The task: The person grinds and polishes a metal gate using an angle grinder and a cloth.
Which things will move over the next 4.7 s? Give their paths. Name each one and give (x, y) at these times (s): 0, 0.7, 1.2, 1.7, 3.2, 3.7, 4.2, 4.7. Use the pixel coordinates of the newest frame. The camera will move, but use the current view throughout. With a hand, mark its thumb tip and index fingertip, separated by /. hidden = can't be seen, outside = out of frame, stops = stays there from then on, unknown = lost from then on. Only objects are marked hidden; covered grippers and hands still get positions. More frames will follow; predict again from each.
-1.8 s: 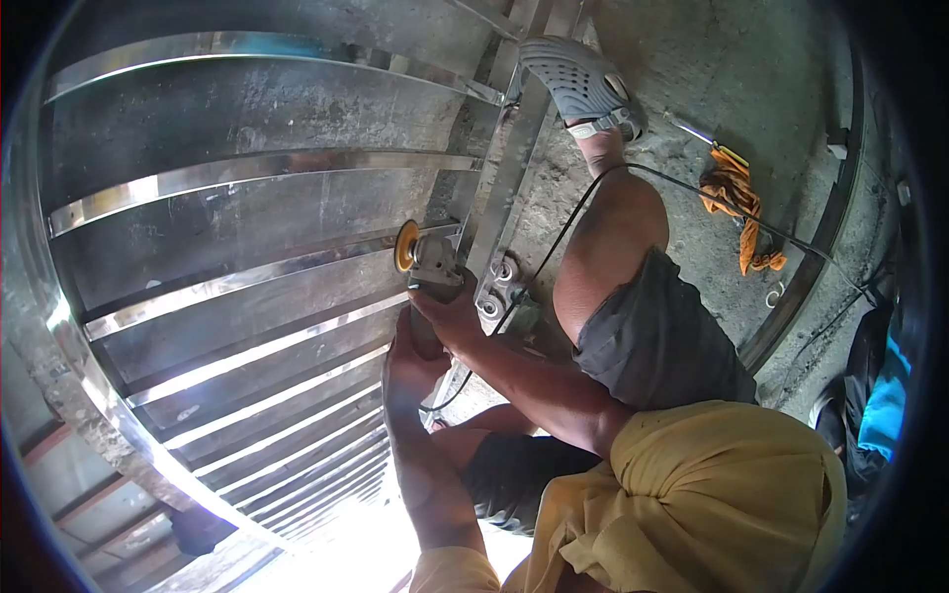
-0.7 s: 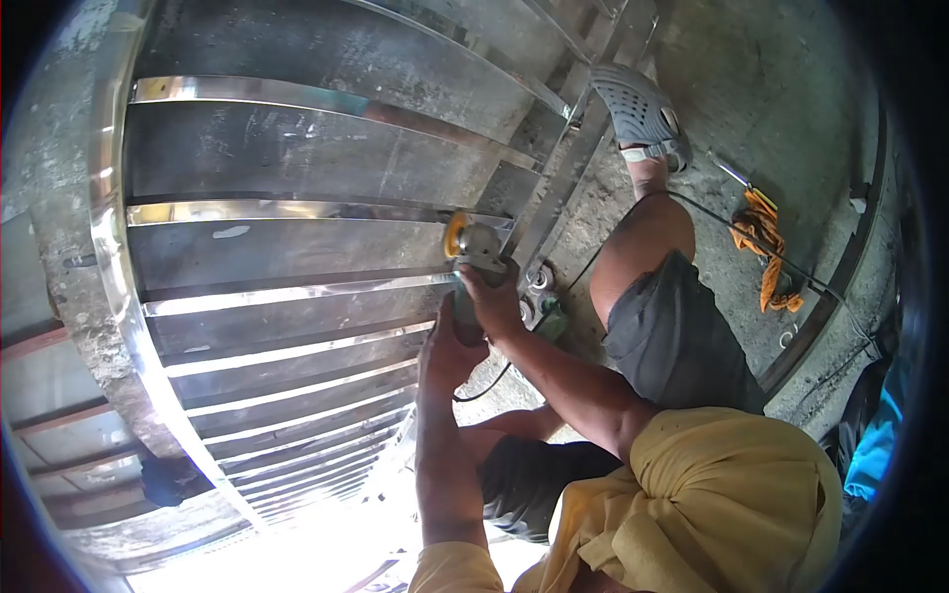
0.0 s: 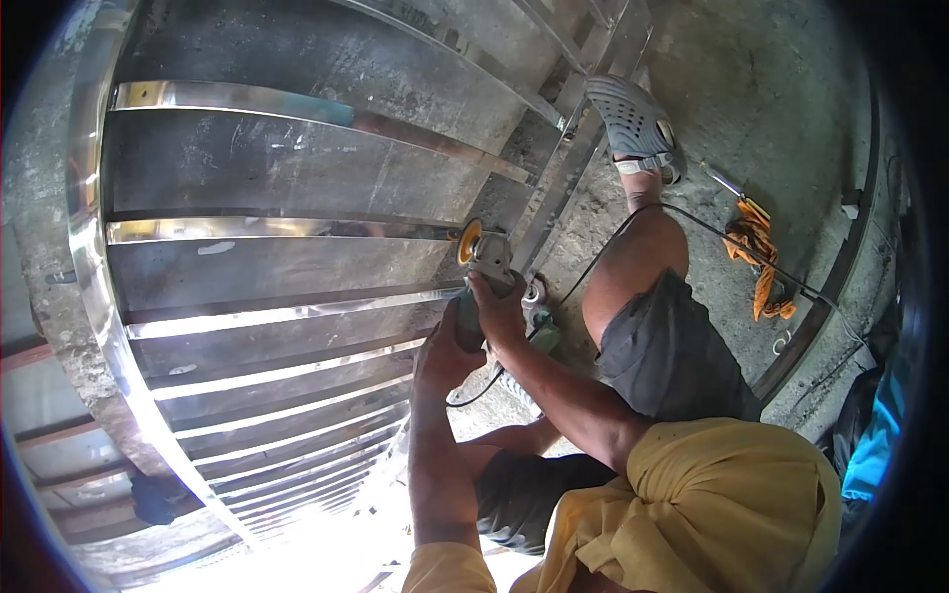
teal angle grinder with orange disc: (479, 289) (481, 295) (439, 244) (483, 251) (365, 239) (156, 238) (357, 275) (439, 219)
left hand: (483, 351)/(452, 297) (494, 363)/(458, 307) (415, 294)/(451, 246) (447, 245)/(499, 223) (372, 241)/(384, 225) (137, 266)/(179, 222) (367, 277)/(369, 257) (439, 240)/(443, 238)
right hand: (472, 276)/(506, 267) (470, 286)/(506, 272) (433, 274)/(392, 175) (505, 234)/(456, 227) (382, 232)/(322, 193) (176, 226)/(118, 194) (374, 262)/(309, 241) (465, 223)/(425, 175)

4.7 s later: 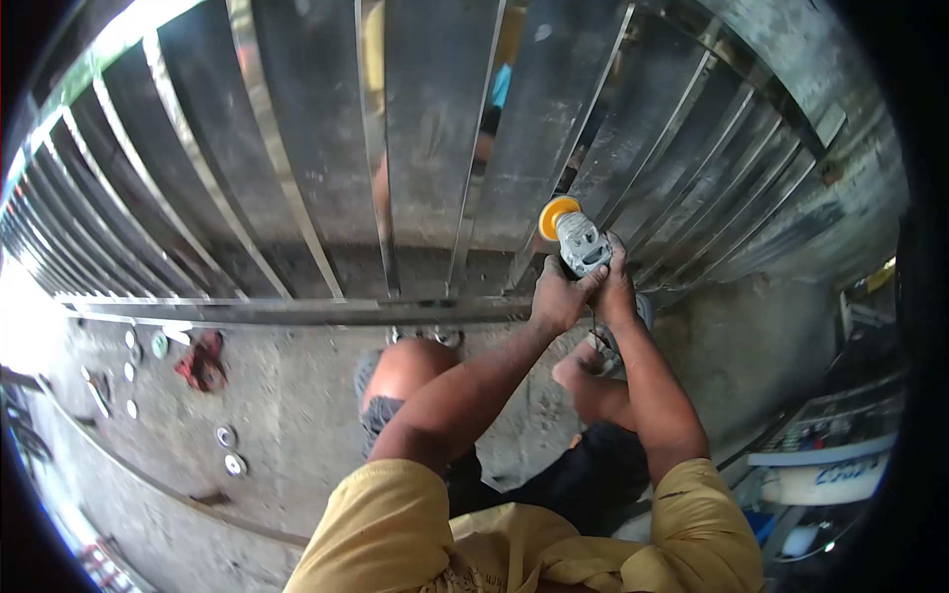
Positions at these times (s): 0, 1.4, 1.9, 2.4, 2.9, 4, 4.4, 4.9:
teal angle grinder with orange disc: (586, 258) (482, 328) (484, 317) (481, 310) (483, 311) (511, 251) (496, 299) (535, 314)
left hand: (601, 270)/(566, 264) (501, 317)/(471, 309) (503, 307)/(485, 302) (496, 293)/(492, 298) (500, 300)/(487, 303) (528, 234)/(525, 236) (515, 282)/(500, 281) (555, 303)/(542, 305)
right hand: (580, 274)/(607, 238) (479, 329)/(479, 318) (484, 317)/(481, 308) (468, 318)/(493, 308) (474, 317)/(484, 310) (494, 270)/(525, 250) (486, 304)/(489, 297) (526, 325)/(537, 319)

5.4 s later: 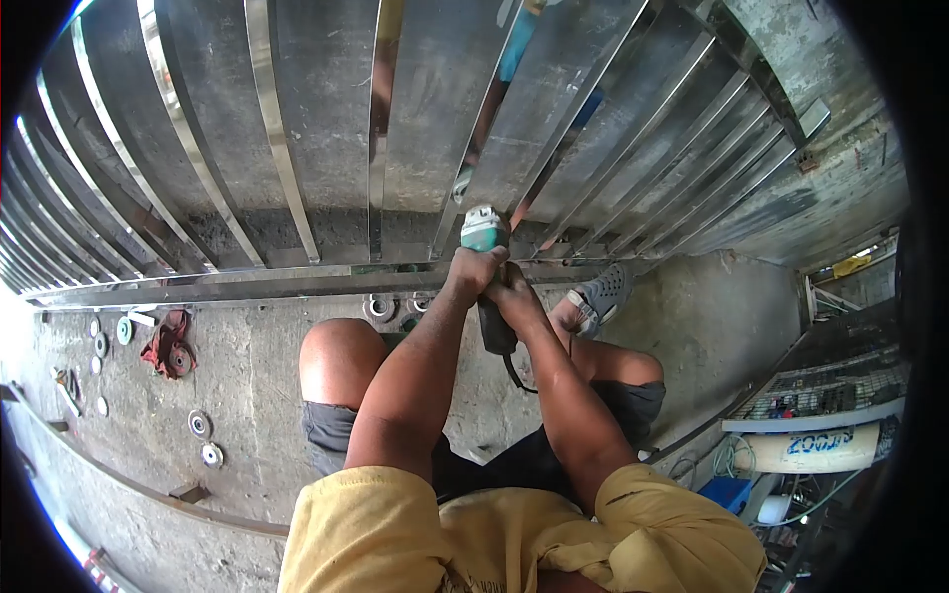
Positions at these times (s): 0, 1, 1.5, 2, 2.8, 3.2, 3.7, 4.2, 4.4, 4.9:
teal angle grinder with orange disc: (488, 268) (526, 175) (515, 187) (576, 93) (617, 39) (614, 36) (606, 53) (537, 186) (553, 163) (518, 242)
left hand: (501, 252)/(488, 262) (548, 158)/(537, 164) (534, 173)/(520, 178) (596, 63)/(588, 78) (628, 4)/(624, 24) outside/(627, 20) (615, 15)/(618, 38) (541, 148)/(539, 167) (563, 139)/(559, 151) (527, 218)/(512, 235)
right hand: (484, 280)/(495, 266) (504, 195)/(537, 178) (499, 208)/(524, 193) (556, 107)/(590, 101) (598, 58)/(643, 53) (599, 50)/(646, 42) (601, 70)/(634, 63) (524, 204)/(557, 183) (537, 197)/(573, 172) (511, 264)/(531, 247)

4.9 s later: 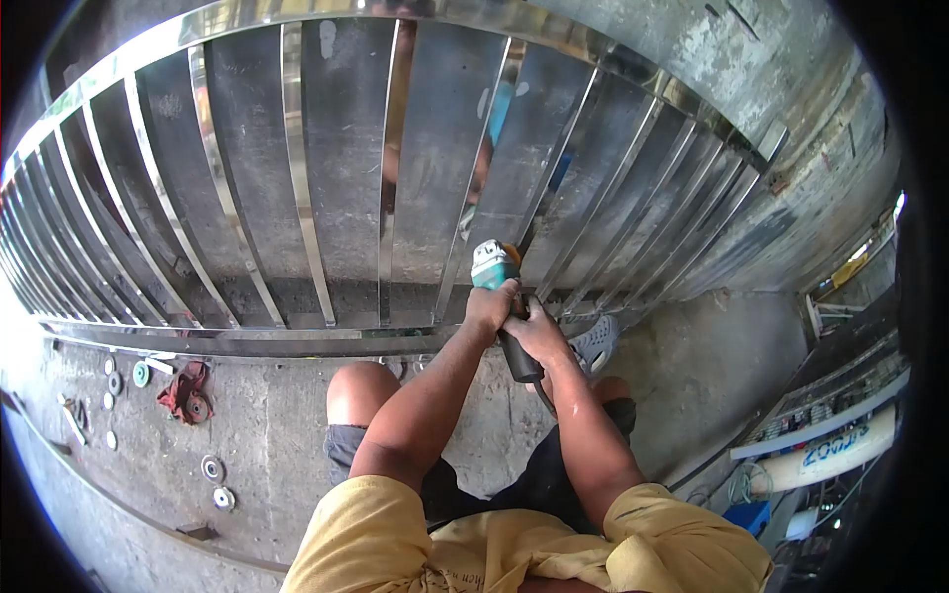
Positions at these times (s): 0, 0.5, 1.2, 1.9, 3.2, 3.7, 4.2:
teal angle grinder with orange disc: (506, 301) (522, 348) (458, 419) (442, 426) (528, 391) (506, 408) (555, 392)
left hand: (512, 280)/(501, 297) (524, 329)/(518, 348) (477, 410)/(470, 419) (464, 421)/(437, 424) (555, 377)/(524, 372) (524, 380)/(512, 386) (569, 375)/(553, 377)
right hand: (499, 318)/(517, 304) (517, 361)/(531, 348) (455, 436)/(454, 428) (443, 435)/(443, 428) (550, 396)/(520, 409) (517, 423)/(503, 420) (557, 415)/(545, 408)

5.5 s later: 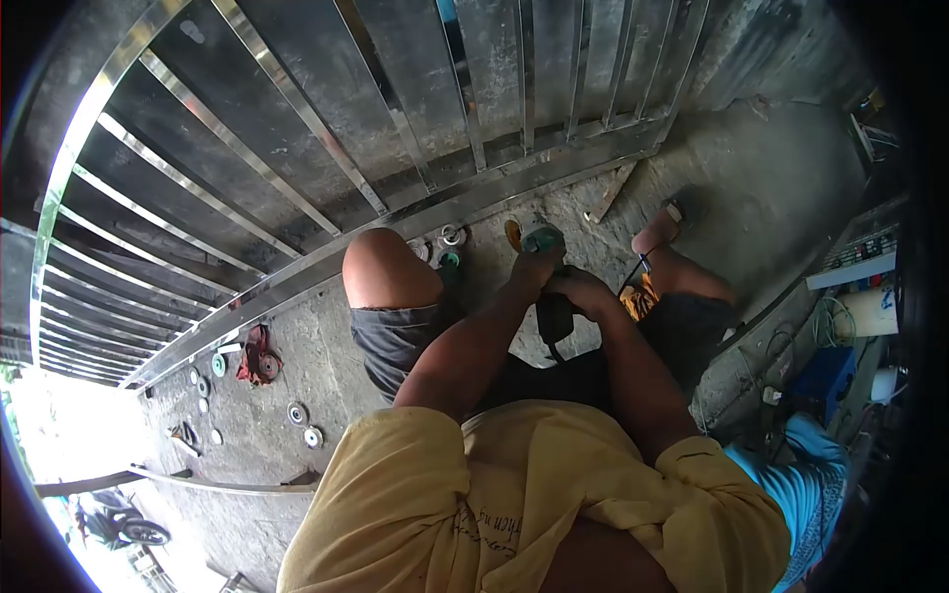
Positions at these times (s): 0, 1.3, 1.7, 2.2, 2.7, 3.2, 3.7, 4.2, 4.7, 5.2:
teal angle grinder with orange disc: (547, 273) (571, 240) (577, 245) (555, 301) (541, 305) (526, 282) (520, 288) stops
left hand: (560, 247)/(550, 262) (585, 239)/(562, 230) (585, 238)/(562, 233) (527, 191)/(509, 162) (489, 208)/(477, 194) (473, 199)/(460, 190) (468, 188)/(453, 171) outside (354, 13)/(328, 30) (434, 231)/(423, 230)
right hand: (547, 284)/(540, 284) (567, 256)/(573, 230) (572, 249)/(574, 227) (541, 292)/(548, 291) (518, 289)/(523, 277) (513, 277)/(527, 259) (520, 272)/(513, 253) (570, 178)/(576, 157) (584, 177)/(581, 153) (603, 178)/(604, 162)

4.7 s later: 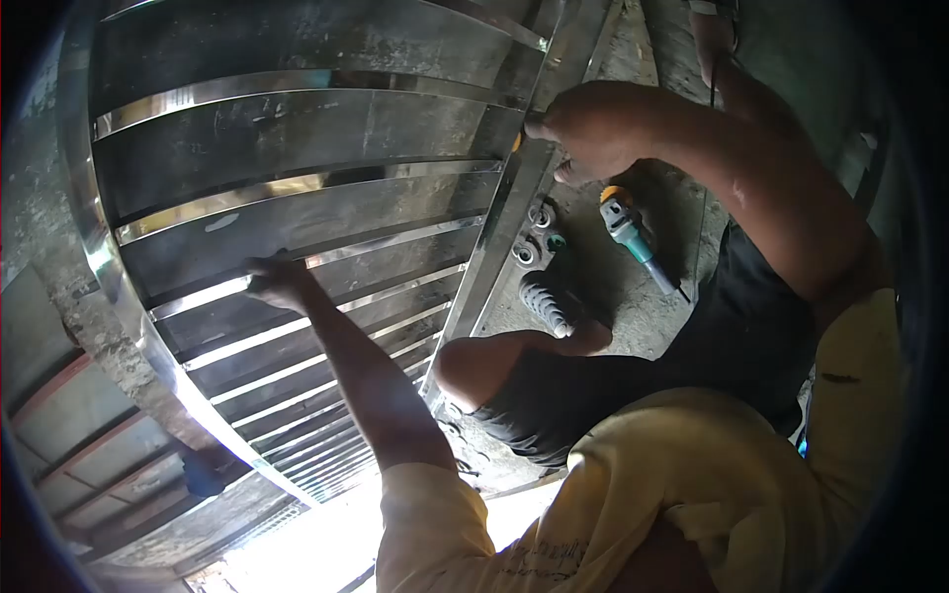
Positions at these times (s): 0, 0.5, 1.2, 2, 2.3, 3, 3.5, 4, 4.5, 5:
orange cloth: (759, 170) (759, 170) (759, 170) (759, 170) (759, 170) (759, 170) (759, 170) (799, 222) (601, 466) (538, 457)
left hand: (247, 257)/(257, 270) (515, 242)/(507, 246) (406, 380)/(398, 373) (636, 412)/(638, 408) (598, 467)/(609, 463) (520, 367)/(518, 361) (426, 363)/(426, 365) (393, 393)/(401, 383) (525, 351)/(590, 336) (556, 402)/(577, 375)
right hand: (572, 175)/(547, 128) (596, 153)/(583, 112) (603, 75)/(589, 35) (677, 128)/(663, 104) (671, 69)/(663, 23) (841, 329)/(848, 332) (790, 226)/(795, 216) (811, 188)/(807, 175) (613, 507)/(587, 480) (493, 523)/(456, 475)

